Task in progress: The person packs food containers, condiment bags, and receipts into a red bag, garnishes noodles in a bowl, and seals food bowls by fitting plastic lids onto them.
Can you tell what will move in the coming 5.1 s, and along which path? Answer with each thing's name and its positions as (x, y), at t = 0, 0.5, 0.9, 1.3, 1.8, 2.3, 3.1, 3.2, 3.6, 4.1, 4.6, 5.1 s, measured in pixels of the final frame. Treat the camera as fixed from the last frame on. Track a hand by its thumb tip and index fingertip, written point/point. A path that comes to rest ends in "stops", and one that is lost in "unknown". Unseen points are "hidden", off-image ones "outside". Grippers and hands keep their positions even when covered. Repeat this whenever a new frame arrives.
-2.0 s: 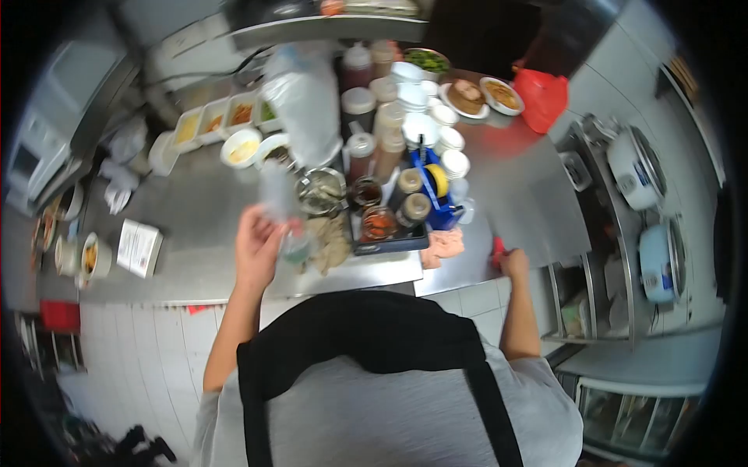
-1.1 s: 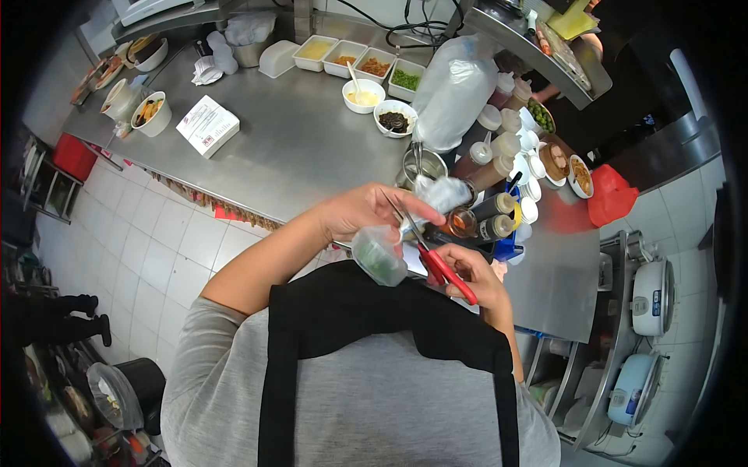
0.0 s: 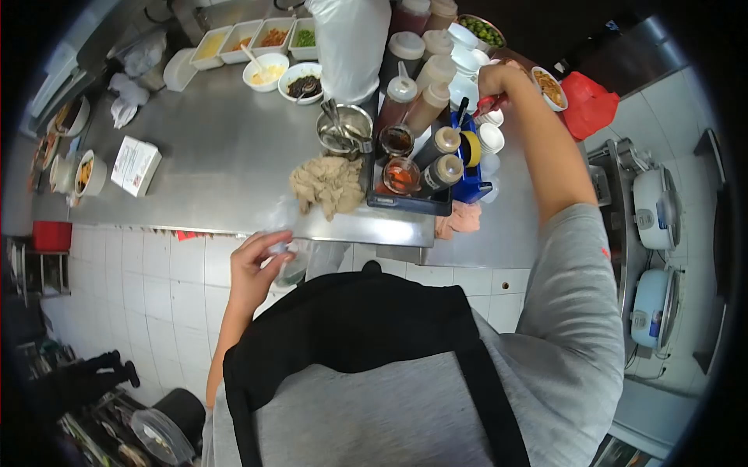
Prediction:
small clear condiment bag with green contents: (290, 264) (328, 287) (301, 299) (251, 349) (146, 215) (107, 140) stops
clear plastic bag top scrap: (282, 215) (328, 249) (312, 274) (319, 247) (304, 241) hidden hidden hidden hidden hidden hidden hidden
white bowl of tofu and vegetables: (89, 174) (89, 174) (89, 174) (89, 174) (89, 174) (89, 174) (100, 186) (101, 187) (101, 187) (185, 127) (191, 122) (191, 122)
white bowl of meat and bok choy: hidden hidden hidden hidden (55, 181) (55, 181) (55, 181) (55, 181) (60, 175) (31, 214) (144, 180) (128, 173)
left hand: (288, 256)/(288, 233) (327, 290)/(337, 273) (305, 304)/(305, 293) (249, 358)/(246, 344) (121, 239)/(110, 222) (103, 173)/(85, 166) (72, 204)/(76, 204) (56, 200)/(62, 200) (57, 183)/(61, 184) (25, 228)/(28, 227) (125, 189)/(127, 189) (112, 185)/(114, 165)
right hand: (487, 111)/(490, 108) (479, 131)/(471, 124) (345, 263)/(337, 263) (335, 247)/(333, 241) (326, 266)/(321, 251) (160, 194)/(160, 184) (101, 180)/(103, 183) (103, 181)/(106, 183) (103, 184)/(105, 186) (189, 138)/(192, 146) (104, 35)/(109, 35) unknown

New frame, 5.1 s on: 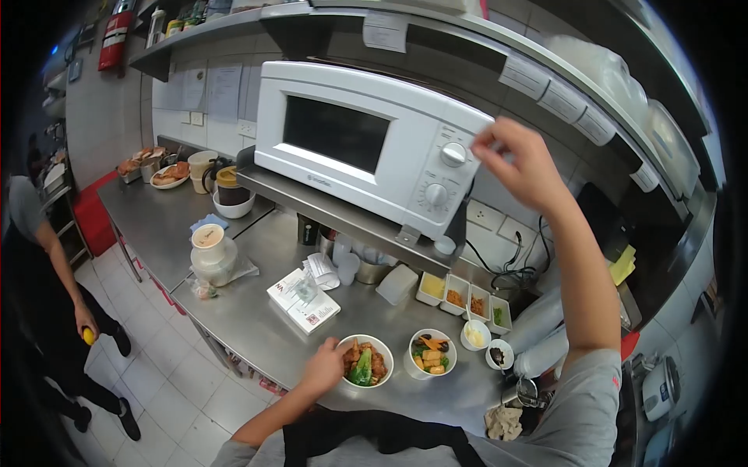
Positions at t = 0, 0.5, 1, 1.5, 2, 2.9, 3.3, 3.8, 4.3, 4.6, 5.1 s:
white paper receipt: (385, 32) (384, 48) (274, 341) (276, 338) (275, 338) (277, 339) (277, 339) (277, 339) (277, 340) (233, 297) (405, 41)
left hand: (338, 360)/(352, 345) (270, 349)/(273, 333) (224, 347)/(223, 343) (258, 345)/(259, 332) (257, 347)/(258, 338) (252, 344)/(251, 334) (258, 350)/(261, 342) (254, 348)/(256, 336) (248, 350)/(238, 322) (257, 347)/(253, 331) (269, 349)/(266, 334)
right hand: (481, 153)/(481, 148) (380, 35)/(383, 29) (282, 350)/(281, 334) (283, 348)/(285, 330) (280, 353)/(285, 332) (280, 353)/(285, 332) (280, 353)/(285, 332) (280, 354)/(285, 332) (282, 355)/(286, 333) (256, 300)/(248, 290) (416, 49)/(416, 37)

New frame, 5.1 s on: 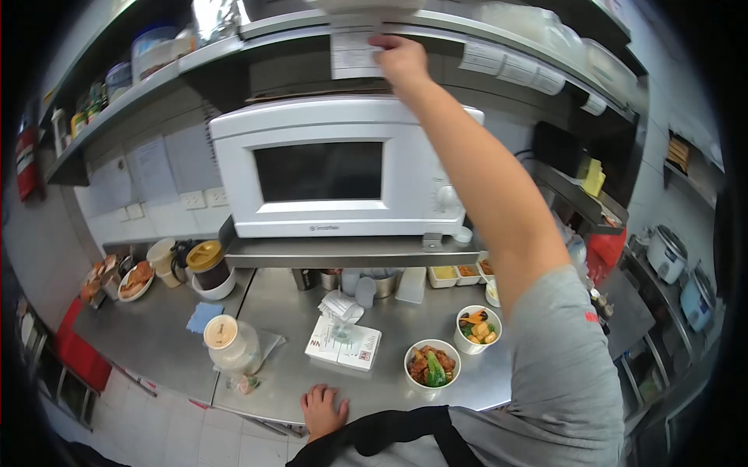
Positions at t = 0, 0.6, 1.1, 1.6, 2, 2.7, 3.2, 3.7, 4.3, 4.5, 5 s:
white bowl of tofu and vegetables: (478, 328) (478, 328) (478, 328) (478, 328) (478, 328) (478, 328) (478, 328) (478, 328) (478, 328) (477, 327) (498, 327)
round clear plastic lid: hidden hidden hidden hidden (560, 308) (532, 353) (529, 354) (535, 357) (528, 303) (492, 317) (495, 326)
round clear plastic lid: hidden hidden hidden hidden (545, 316) (517, 358) (514, 358) (511, 368) (412, 316) (401, 320) (401, 320)
round clear plastic lid: hidden hidden hidden hidden (545, 316) (517, 358) (514, 358) (511, 368) (412, 316) (401, 320) (401, 320)
left hand: (346, 404)/(335, 393) (347, 404)/(336, 392) (334, 409)/(326, 397) (368, 421)/(362, 411) (498, 376)/(490, 357) (530, 353)/(533, 330) (527, 359)/(523, 347) (526, 349)/(525, 349) (436, 300)/(429, 290) (463, 314)/(448, 318) (481, 327)/(477, 319)
right hand: (376, 58)/(371, 45) (377, 55)/(367, 40) (553, 24)/(549, 19) (586, 41)/(595, 42) (569, 287)/(564, 278) (548, 358)/(546, 347) (537, 350)/(535, 341) (546, 357)/(548, 354) (535, 305)/(533, 297) (500, 308)/(494, 303) (558, 316)/(562, 295)

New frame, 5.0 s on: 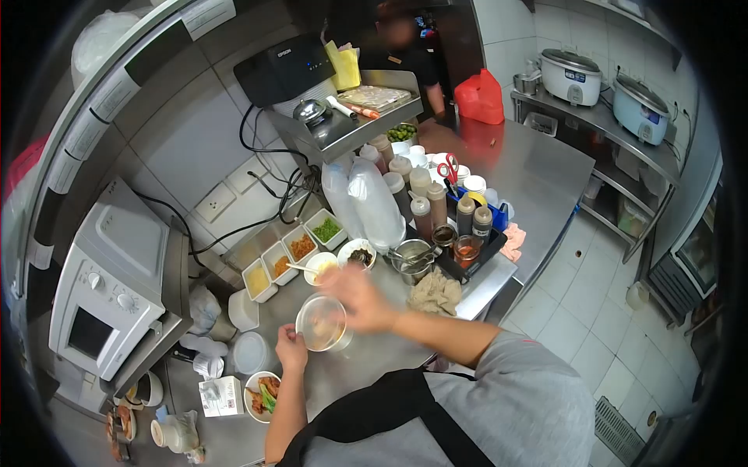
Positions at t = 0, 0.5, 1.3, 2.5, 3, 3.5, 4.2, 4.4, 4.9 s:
white bowl of tofu and vegetables: (321, 323) (325, 324) (320, 332) (326, 331) (330, 330) (339, 332) (346, 316) stops
round clear plastic lid: (320, 321) (324, 321) (320, 328) (324, 329) (331, 328) (340, 330) (346, 314) stops
round clear plastic lid: (251, 353) (251, 353) (251, 353) (251, 353) (251, 353) (251, 353) (251, 353) (258, 349) (324, 376)
round clear plastic lid: (251, 353) (251, 353) (251, 353) (251, 353) (251, 353) (251, 353) (251, 353) (258, 349) (324, 377)
left hand: (299, 335)/(292, 328) (302, 328)/(294, 321) (291, 337)/(289, 325) (326, 327)/(310, 304) (338, 333)/(308, 313) (312, 318)/(316, 314) (232, 363)/(228, 362) (247, 358)/(238, 355) (315, 363)/(310, 351)
right hand: (330, 318)/(319, 290) (401, 190)/(393, 175) (314, 310)/(311, 304) (325, 306)/(320, 303) (336, 311)/(328, 302) (330, 307)/(323, 303) (336, 349)/(316, 318) (333, 345)/(317, 315) (315, 357)/(309, 352)

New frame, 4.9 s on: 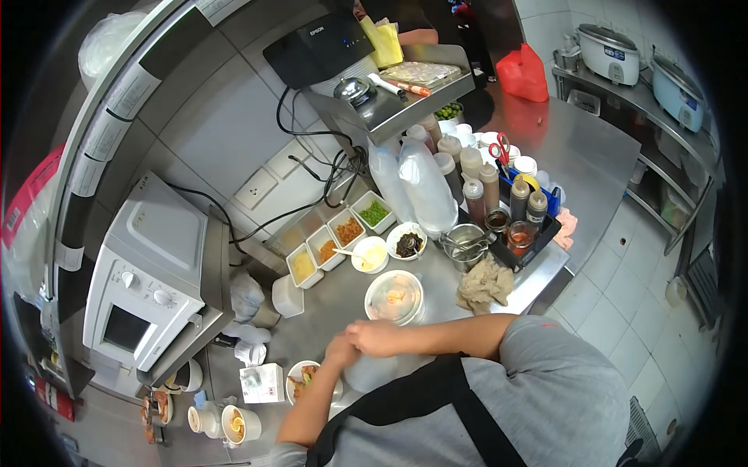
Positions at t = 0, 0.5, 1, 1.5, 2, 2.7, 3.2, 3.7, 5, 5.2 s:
white bowl of meat and bok choy: (306, 383) (306, 383) (306, 383) (314, 384) (334, 385) (341, 375) (335, 376) (339, 377) (333, 366) (345, 360)
round clear plastic lid: (369, 367) (391, 372) (370, 379) (299, 359) (322, 381) (313, 363) (324, 380) (331, 380) (332, 364) (343, 359)
round clear plastic lid: (369, 367) (387, 371) (336, 334) (320, 312) stops
left hand: (360, 351)/(355, 338) (362, 359)/(364, 358) (302, 330)/(300, 332) (283, 392)/(293, 388) (320, 381)/(299, 366) (329, 362)/(303, 362) (349, 385)/(310, 360) (363, 385)/(317, 365) (330, 380)/(300, 356) (354, 385)/(346, 343)
right hand: (361, 347)/(355, 342) (370, 357)/(365, 354) (369, 362)/(362, 353) (323, 351)/(320, 346) (359, 383)/(348, 385) (345, 362)/(342, 359) (345, 373)/(331, 360) (340, 352)/(327, 347) (362, 299)/(356, 296) (503, 216)/(504, 213)

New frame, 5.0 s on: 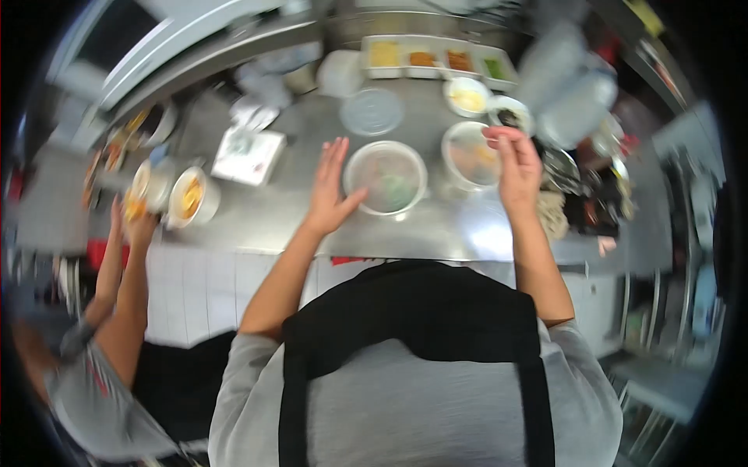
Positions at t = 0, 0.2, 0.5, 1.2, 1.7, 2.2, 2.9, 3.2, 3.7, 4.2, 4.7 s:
white bowl of meat and bok choy: (385, 179) (398, 180) (394, 167) (387, 164) (387, 164) (387, 164) (367, 183) (342, 208) (358, 185) (349, 193) (351, 189)
round clear plastic lid: (385, 176) (397, 177) (393, 164) (388, 160) (388, 160) (388, 160) (364, 183) (339, 209) (355, 184) (346, 193) (348, 189)
left hand: (371, 194)/(348, 143) (389, 215)/(420, 164) (404, 175)/(396, 129) (635, 253)/(630, 264) (626, 223)/(621, 227) (644, 249)/(646, 247) (321, 205)/(300, 195) (297, 225)/(276, 215) (327, 212)/(325, 196) (314, 185)/(312, 171) (313, 179)/(315, 170)
right hand: (499, 138)/(490, 129) (648, 210)/(645, 207) (657, 234)/(656, 227) (662, 258)/(668, 243) (602, 304)/(608, 296) (579, 288)/(576, 273) (403, 169)/(384, 151) (368, 203)/(357, 184) (367, 158)/(361, 156) (358, 165)/(341, 154) (348, 159)/(338, 152)

